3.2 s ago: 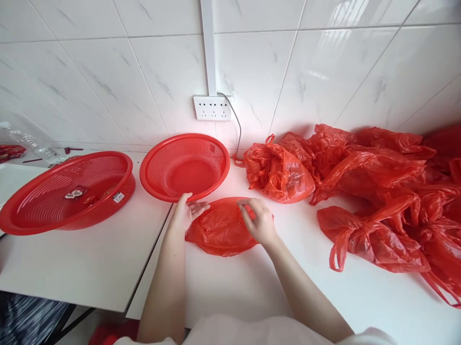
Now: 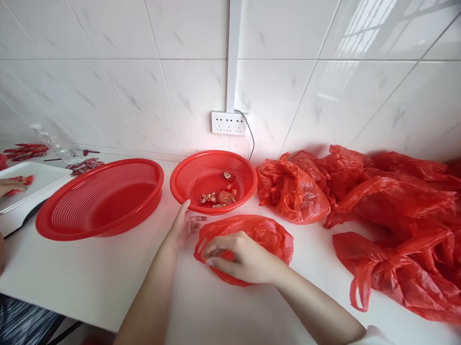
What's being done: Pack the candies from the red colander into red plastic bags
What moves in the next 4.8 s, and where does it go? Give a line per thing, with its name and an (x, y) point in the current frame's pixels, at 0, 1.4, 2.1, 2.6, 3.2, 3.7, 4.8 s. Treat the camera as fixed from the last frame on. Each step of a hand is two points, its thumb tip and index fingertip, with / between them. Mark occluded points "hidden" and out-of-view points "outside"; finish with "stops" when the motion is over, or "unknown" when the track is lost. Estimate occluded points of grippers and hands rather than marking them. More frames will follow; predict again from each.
smaller red colander: (213, 182) (243, 167) (244, 166) (240, 165) (236, 163) (254, 168) (242, 164)
open red plastic bag: (250, 244) (256, 254) stops
gold-edged candy with a face picture: hidden hidden (249, 216) (271, 205) (259, 254) stops
red candy with white label: hidden (247, 201) (247, 201) (247, 201) (247, 201) (253, 209) (278, 212)
left hand: (193, 203)/(202, 208) (226, 226)/(230, 222) (227, 224)/(228, 220) (228, 222)/(229, 217) (225, 221)/(225, 213) (235, 227)/(237, 219) (230, 222)/(233, 218)
right hand: (210, 262)/(201, 259) (250, 229)/(252, 199) (258, 215)/(252, 214) (277, 203)/(272, 194) (250, 230)/(247, 230) (246, 224)/(245, 213) (282, 193)/(256, 192)

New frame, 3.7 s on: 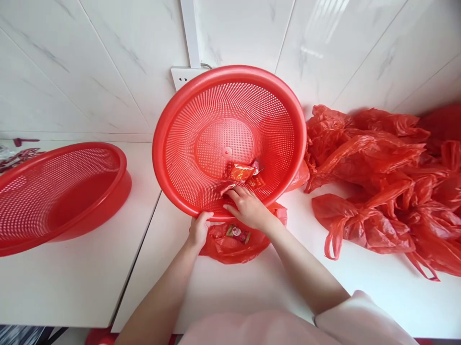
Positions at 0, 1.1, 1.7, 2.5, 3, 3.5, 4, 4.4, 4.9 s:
smaller red colander: (229, 144) (215, 140) (199, 137) (214, 141) (216, 142) (216, 147) (216, 152) (212, 156) (212, 155)
red candy with white label: (229, 191) (256, 191) (229, 225) (229, 225) (229, 225) (229, 225) (229, 225) (229, 225) hidden
red candy with white flower pattern: hidden hidden hidden (229, 193) (245, 189) (248, 182) (243, 186) (245, 199) (237, 224)
left hand: (213, 211)/(215, 202) (207, 207)/(211, 202) (199, 203)/(202, 195) (207, 205)/(207, 197) stops
right hand: (225, 205)/(224, 194) (259, 169)/(231, 170) (231, 209)/(227, 208) (227, 197)/(221, 193) (244, 176)/(237, 175) (245, 174)/(242, 169) (244, 175)/(229, 180) (238, 191)/(230, 186) (235, 213)/(233, 209)

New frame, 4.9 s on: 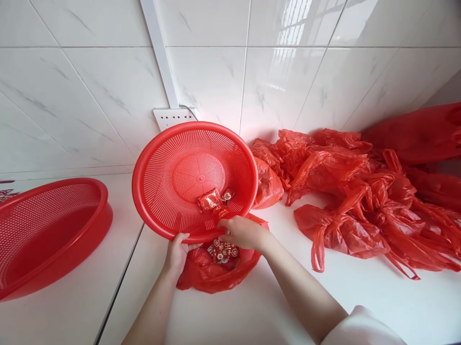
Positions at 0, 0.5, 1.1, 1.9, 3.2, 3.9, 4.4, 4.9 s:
smaller red colander: (195, 182) (194, 179) (190, 177) (193, 176) (200, 177) (203, 177) (198, 173) (195, 172)
small red candy with gold lettering: (223, 213) (220, 213) (219, 205) (228, 262) stops
small red candy with gold lettering: hidden hidden hidden hidden (216, 226) (217, 270) stops
dark maroon candy with white lettering: (227, 196) (227, 196) (227, 196) (227, 196) (227, 196) (218, 220) (216, 224) (216, 227)
right hand: (220, 237)/(218, 233) (218, 222)/(214, 219) (220, 207)/(219, 204) (228, 225)/(226, 230) (222, 223)/(219, 220) (222, 241)/(215, 221) (218, 220)/(213, 206) (218, 224)/(213, 208)

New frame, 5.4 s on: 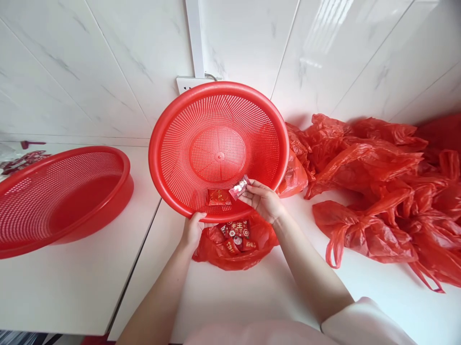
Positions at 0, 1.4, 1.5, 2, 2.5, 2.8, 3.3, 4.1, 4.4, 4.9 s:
smaller red colander: (219, 152) (226, 153) (232, 152) (214, 152) (221, 152) (223, 154) (225, 156) stops
dark maroon candy with white lettering: (240, 188) (247, 240) stops
large red snack packet with gold print: (219, 197) (219, 197) (224, 201) (240, 186) (258, 178) (257, 179) (252, 178) (248, 191) (247, 197) (253, 192)
right hand: (247, 186)/(245, 181) (226, 211)/(224, 191) (222, 220)/(222, 194) (244, 187)/(237, 189) (263, 176)/(254, 179) (264, 176)/(253, 178) (255, 184)/(248, 181) (255, 179)/(247, 179) (252, 177)/(240, 182) (261, 174)/(250, 178)

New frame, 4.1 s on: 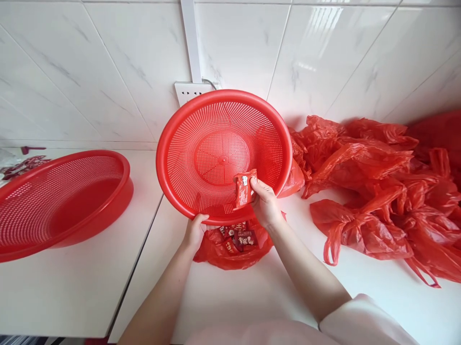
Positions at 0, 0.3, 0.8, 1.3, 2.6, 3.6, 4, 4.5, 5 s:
smaller red colander: (224, 157) (224, 157) (224, 158) (224, 158) (224, 159) (226, 159) (222, 160) (207, 170) (199, 172)
large red snack packet with gold print: (244, 190) (244, 196) (250, 192) (244, 190) (252, 183) (252, 182) (254, 184) (242, 181) (237, 193)
left hand: (210, 214)/(213, 207) (210, 214)/(213, 209) (210, 214)/(213, 208) (210, 215)/(214, 206) (210, 214)/(213, 209) (211, 215)/(214, 209) (208, 213)/(211, 207) (193, 205)/(201, 202) (174, 198)/(181, 202)
right hand: (251, 179)/(243, 180) (249, 178)/(238, 182) (258, 174)/(247, 178) (249, 178)/(245, 176) (251, 178)/(249, 177) (241, 187)/(242, 181) (244, 186)/(245, 183) (237, 189)/(233, 189) (254, 197)/(241, 176)

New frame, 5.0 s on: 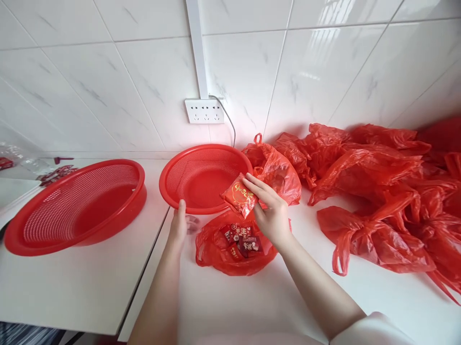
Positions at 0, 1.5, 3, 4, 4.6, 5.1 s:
red candy with white flower pattern: (241, 232) (241, 232) (241, 232) hidden hidden (261, 224)
large red snack packet with gold print: (240, 196) (248, 187) (237, 204) (213, 201) (237, 240) (237, 242)
left hand: (183, 202)/(189, 206) (235, 198)/(232, 205) (235, 205)/(234, 206) (207, 191)/(196, 204) (232, 225)/(233, 218) (234, 227)/(234, 232)
right hand: (256, 201)/(243, 180) (254, 192)/(250, 202) (236, 217)/(238, 215) (252, 227)/(246, 229) (257, 236)/(256, 231) (270, 230)/(270, 224)

